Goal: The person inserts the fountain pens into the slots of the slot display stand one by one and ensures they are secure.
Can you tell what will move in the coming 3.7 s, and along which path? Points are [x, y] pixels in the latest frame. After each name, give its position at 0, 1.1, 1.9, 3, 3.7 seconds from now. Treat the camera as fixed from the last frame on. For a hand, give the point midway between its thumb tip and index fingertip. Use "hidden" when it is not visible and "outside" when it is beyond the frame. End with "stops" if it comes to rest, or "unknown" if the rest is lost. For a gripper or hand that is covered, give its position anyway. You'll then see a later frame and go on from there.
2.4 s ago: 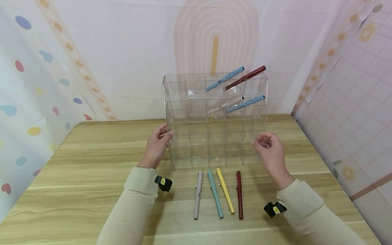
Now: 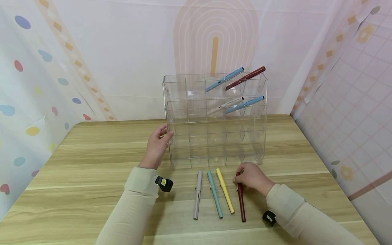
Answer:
dark red fountain pen: [241, 197] [243, 184] [241, 150] [239, 122] [232, 123]
right hand: [226, 178] [232, 161] [242, 133] [246, 112] [237, 115]

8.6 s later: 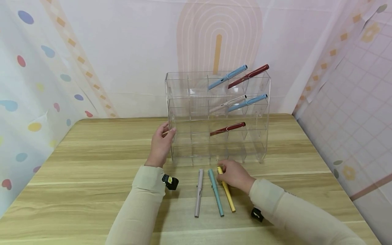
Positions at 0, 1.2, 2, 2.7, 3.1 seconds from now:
yellow fountain pen: [227, 189] [233, 183] [248, 152] [263, 124] [262, 121]
right hand: [208, 170] [219, 162] [246, 135] [269, 116] [268, 115]

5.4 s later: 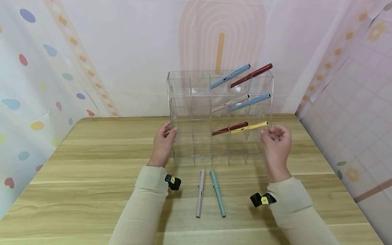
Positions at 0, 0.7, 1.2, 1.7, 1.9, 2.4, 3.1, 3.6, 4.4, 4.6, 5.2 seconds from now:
teal fountain pen: [218, 193] [218, 193] [218, 193] [218, 193] [218, 193] [218, 193] [221, 193] [222, 189] [228, 171] [232, 164] [238, 147]
right hand: [257, 129] [227, 157] [209, 167] [202, 170] [201, 172] [201, 176] [202, 174] [207, 165] [224, 149] [230, 145] [243, 135]

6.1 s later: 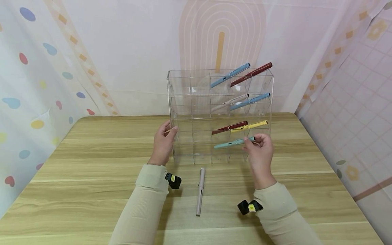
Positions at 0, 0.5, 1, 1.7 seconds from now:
teal fountain pen: [235, 143] [231, 146] [229, 148] [230, 150]
right hand: [239, 138] [234, 141] [231, 144] [231, 147]

